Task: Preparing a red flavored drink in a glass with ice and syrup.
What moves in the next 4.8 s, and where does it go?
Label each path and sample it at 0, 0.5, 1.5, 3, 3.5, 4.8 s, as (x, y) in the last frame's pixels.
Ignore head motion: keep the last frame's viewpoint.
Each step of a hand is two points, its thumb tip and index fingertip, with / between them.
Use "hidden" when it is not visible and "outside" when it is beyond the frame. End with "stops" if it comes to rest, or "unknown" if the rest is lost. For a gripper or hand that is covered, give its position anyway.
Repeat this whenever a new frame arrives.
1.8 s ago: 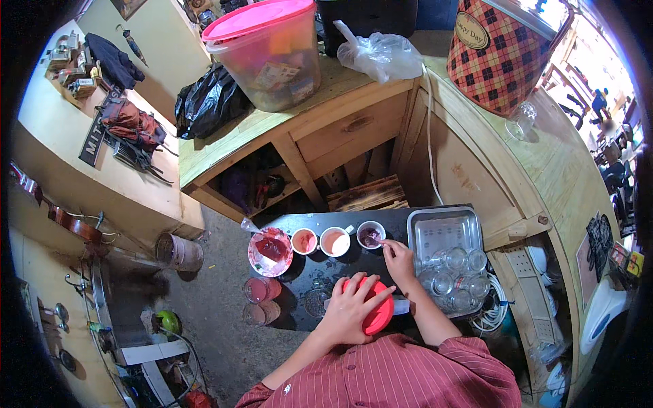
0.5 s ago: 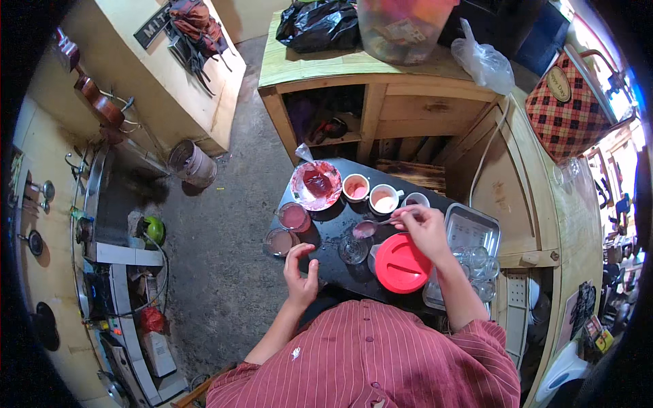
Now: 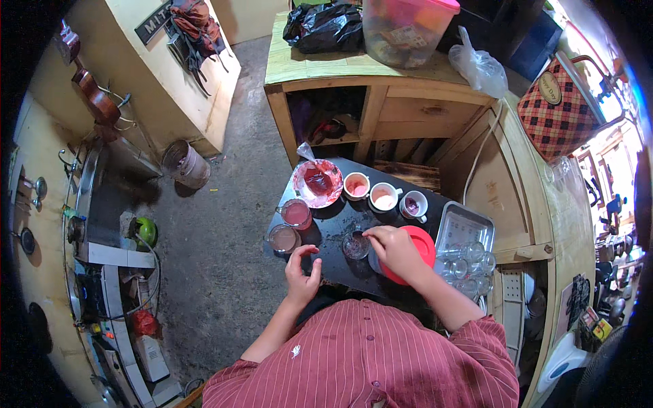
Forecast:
small metal spoon: (362, 236) (349, 252) hidden hidden hidden hidden
left hand: (317, 258)/(312, 247) (325, 253)/(325, 233) (352, 263)/(349, 228) (354, 266)/(359, 237) stops
right hand: (371, 239)/(369, 234) (355, 262)/(353, 254) (427, 267)/(427, 263) (394, 252)/(414, 240) (390, 251)/(411, 239) (386, 252)/(409, 240)

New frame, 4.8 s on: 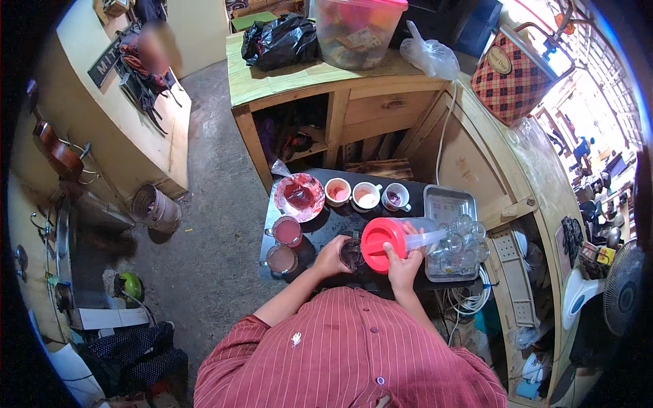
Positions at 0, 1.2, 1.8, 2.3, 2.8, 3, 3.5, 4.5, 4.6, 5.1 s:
clear plastic pitcher with red lid: (396, 242) (413, 229) (417, 219) stops
clear glass mug: (351, 254) (359, 252) (368, 262) stops
left hand: (353, 268)/(351, 240) (360, 269)/(358, 240) (364, 279)/(367, 248) stops
right hand: (385, 245)/(404, 228) (437, 226)/(433, 220) (369, 280)/(370, 266) (375, 265)/(375, 261) (374, 261)/(375, 259) (374, 260)/(376, 258) stops

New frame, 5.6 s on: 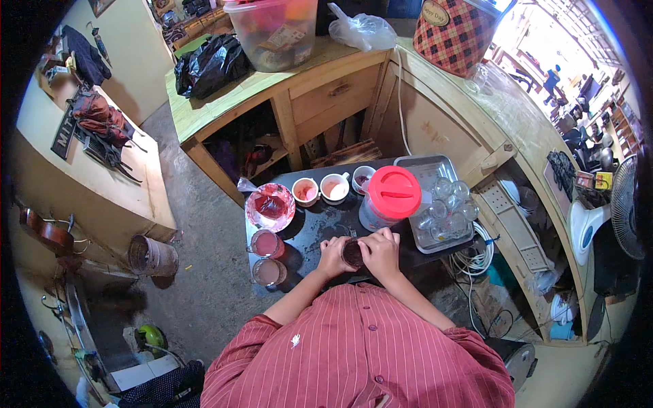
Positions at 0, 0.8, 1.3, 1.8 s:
left hand: (358, 268)/(352, 240) (342, 259)/(348, 224) (355, 268)/(347, 247) (361, 269)/(346, 255)

